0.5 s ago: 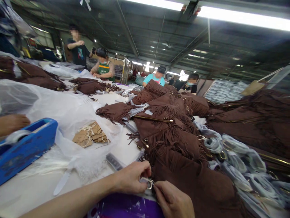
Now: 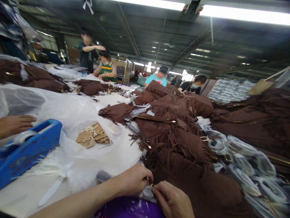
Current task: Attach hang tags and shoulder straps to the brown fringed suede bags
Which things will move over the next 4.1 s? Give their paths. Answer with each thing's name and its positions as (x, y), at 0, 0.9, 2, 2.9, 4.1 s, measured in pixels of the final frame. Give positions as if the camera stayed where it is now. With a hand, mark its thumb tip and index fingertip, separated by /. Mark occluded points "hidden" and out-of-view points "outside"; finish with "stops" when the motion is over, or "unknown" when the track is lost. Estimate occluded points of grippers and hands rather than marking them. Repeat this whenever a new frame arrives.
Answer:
kraft hang tag with string: hidden (161, 207) (163, 195) (158, 186) (157, 171)
left hand: (147, 182)/(154, 188) (148, 169)/(150, 172) (155, 172)/(152, 173) (151, 169)/(151, 168) (155, 164)/(156, 161)
right hand: (156, 190)/(155, 197) (160, 185)/(156, 180) (155, 165)/(156, 170) (155, 166)/(159, 173) (160, 169)/(154, 168)

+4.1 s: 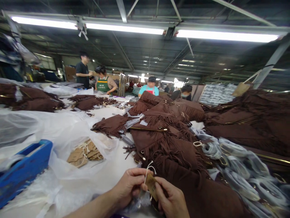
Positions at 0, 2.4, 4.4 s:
kraft hang tag with string: (152, 186) (132, 166) (132, 166)
left hand: (148, 178)/(151, 174) (63, 203)/(83, 186) (270, 204)/(268, 199)
right hand: (154, 183)/(149, 183) (97, 201)/(92, 202) unknown

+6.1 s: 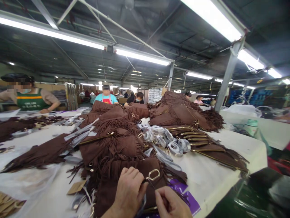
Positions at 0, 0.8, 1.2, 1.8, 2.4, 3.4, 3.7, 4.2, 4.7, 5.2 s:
brown fringed suede bag: (138, 191) (138, 191) (135, 188) (134, 185) (130, 187) (133, 183) (133, 182) (124, 183) (119, 182) (121, 181)
coiled plastic-wrapped shoulder strap: (136, 194) (137, 212) outside outside outside hidden hidden (100, 212) stops
left hand: (145, 179)/(142, 187) (148, 180)/(151, 184) (148, 201)/(148, 187) (127, 177)/(124, 186) (108, 196)/(116, 197) (111, 190)/(116, 184) (107, 192)/(115, 188) (112, 179)/(111, 184) (118, 184)/(117, 187) (117, 177)/(116, 182)

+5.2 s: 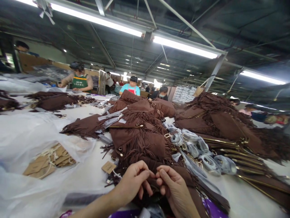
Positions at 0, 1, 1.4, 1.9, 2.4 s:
brown fringed suede bag: (161, 182) (161, 182) (161, 182) (171, 189) (175, 192)
coiled plastic-wrapped shoulder strap: (152, 213) (152, 213) (152, 213) (162, 216) outside
left hand: (153, 174)/(150, 177) (150, 182)/(150, 187) (147, 183)/(149, 189) (151, 186)/(153, 191) (147, 181)/(148, 187)
right hand: (160, 171)/(157, 172) (155, 180)/(152, 186) (154, 182)/(149, 186) unknown

